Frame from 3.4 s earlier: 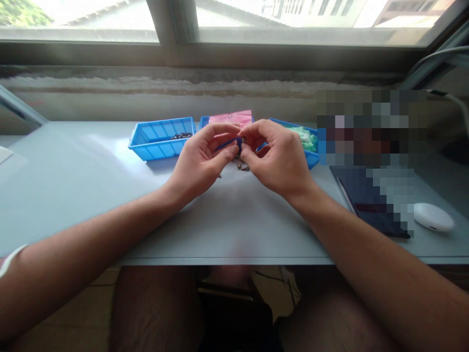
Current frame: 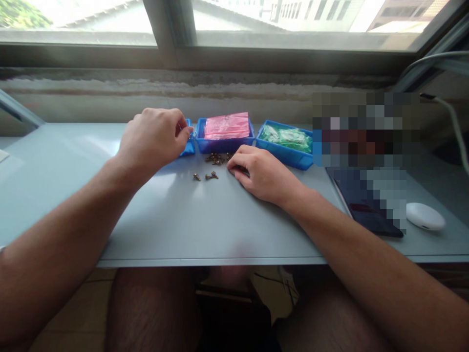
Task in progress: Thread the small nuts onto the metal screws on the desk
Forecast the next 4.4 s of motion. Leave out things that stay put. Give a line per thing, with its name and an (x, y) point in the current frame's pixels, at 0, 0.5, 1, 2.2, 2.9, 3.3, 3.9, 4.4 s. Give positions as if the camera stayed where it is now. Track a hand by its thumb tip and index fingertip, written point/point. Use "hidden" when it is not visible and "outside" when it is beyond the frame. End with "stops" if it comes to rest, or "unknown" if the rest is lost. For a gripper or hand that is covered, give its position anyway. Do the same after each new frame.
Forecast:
left hand: (192, 136)/(187, 135) (210, 129)/(212, 135) (234, 150)/(238, 145) (232, 156)/(239, 149) (230, 160)/(238, 152) (235, 148)/(233, 160) (232, 158)/(240, 148) (235, 148)/(234, 159)
right hand: (235, 169)/(226, 173) (238, 158)/(231, 156) (237, 154)/(235, 150) (239, 155)/(235, 154) (237, 164)/(236, 158) (233, 153)/(237, 150) (239, 158)/(235, 156) (235, 155)/(235, 152)

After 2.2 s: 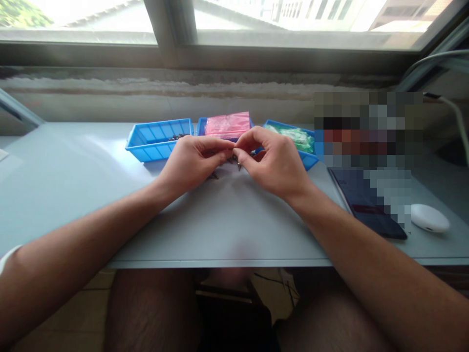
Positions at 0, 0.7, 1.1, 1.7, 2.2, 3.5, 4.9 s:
left hand: (234, 156)/(240, 149) (231, 160)/(240, 152) (236, 148)/(235, 160) (233, 158)/(241, 148) (237, 148)/(235, 159) (237, 155)/(240, 152) unknown
right hand: (241, 155)/(237, 155) (238, 164)/(237, 158) (235, 153)/(238, 150) (240, 158)/(237, 156) (236, 155)/(237, 152) (239, 158)/(234, 157) (240, 168)/(225, 170)

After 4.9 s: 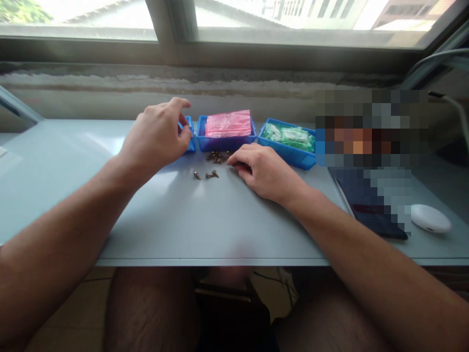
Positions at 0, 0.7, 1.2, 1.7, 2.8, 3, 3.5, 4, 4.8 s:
right hand: (240, 166)/(225, 168) (246, 162)/(228, 163) (245, 152)/(233, 145) (239, 153)/(233, 150) (239, 153)/(236, 152) (243, 155)/(237, 155) (242, 161)/(239, 154) (242, 155)/(236, 155) (240, 159)/(238, 156)

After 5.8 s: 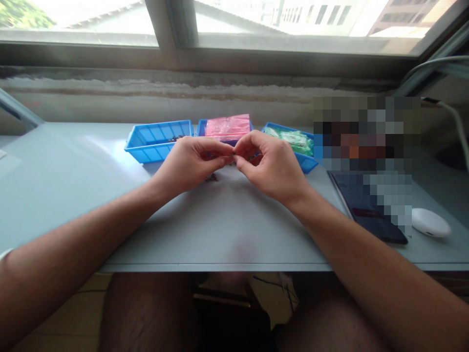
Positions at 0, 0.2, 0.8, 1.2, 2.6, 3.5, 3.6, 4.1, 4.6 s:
left hand: (233, 161)/(237, 154) (233, 162)/(239, 153) (238, 159)/(238, 160) (233, 162)/(237, 154) (231, 162)/(238, 154) (234, 158)/(237, 152) (235, 159)/(236, 153) (235, 154)/(234, 145) (236, 153)/(237, 150)
right hand: (237, 161)/(237, 159) (239, 165)/(238, 157) (239, 163)/(235, 160) (238, 163)/(236, 161) (239, 164)/(237, 160) (238, 157)/(235, 156) (235, 156)/(235, 157) (239, 154)/(230, 145) (236, 156)/(232, 153)

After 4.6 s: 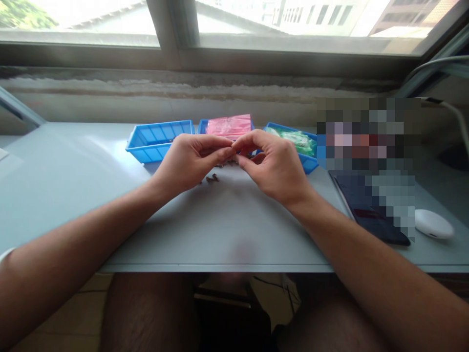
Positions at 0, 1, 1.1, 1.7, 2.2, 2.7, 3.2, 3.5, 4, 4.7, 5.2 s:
left hand: (237, 154)/(238, 150) (208, 132)/(207, 136) (221, 147)/(222, 153) (230, 158)/(234, 159) (236, 151)/(236, 152) (237, 152)/(237, 152) (239, 152)/(237, 160) (240, 157)/(239, 157) (240, 156)/(239, 158) (236, 156)/(233, 155) (236, 157)/(234, 149)
right hand: (237, 157)/(233, 154) (234, 167)/(218, 168) (235, 169)/(222, 172) (242, 159)/(232, 159) (239, 156)/(234, 155) (241, 162)/(236, 151) (238, 156)/(239, 154) (241, 158)/(237, 156) (239, 160)/(237, 159) (235, 155)/(235, 152) (239, 160)/(233, 150)

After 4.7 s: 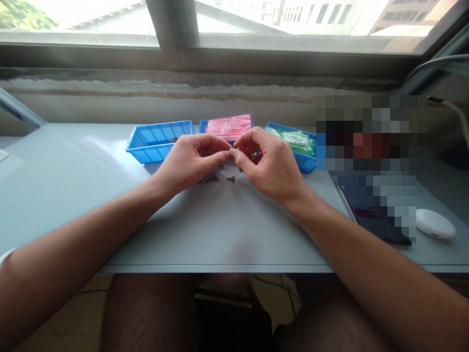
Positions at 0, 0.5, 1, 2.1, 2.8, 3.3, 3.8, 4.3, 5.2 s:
small metal screw: (232, 150) (234, 153) (233, 147) (234, 154) (233, 150) (232, 148) (198, 128) hidden hidden
small metal screw: (231, 179) (231, 179) (231, 179) (231, 179) (231, 179) (231, 179) (231, 179) (236, 172) (235, 148)
left hand: (236, 156)/(233, 155) (236, 157)/(234, 149) (237, 145)/(234, 156) (236, 163)/(237, 144) (236, 158)/(235, 151) (235, 149)/(226, 136) (206, 128)/(207, 124) (191, 130)/(192, 131) (233, 152)/(242, 145)
right hand: (235, 154)/(235, 152) (240, 160)/(233, 150) (235, 155)/(237, 152) (237, 164)/(231, 154) (239, 156)/(236, 153) (234, 159)/(235, 159) (238, 172)/(224, 174) (243, 173)/(233, 174) (240, 153)/(239, 153)

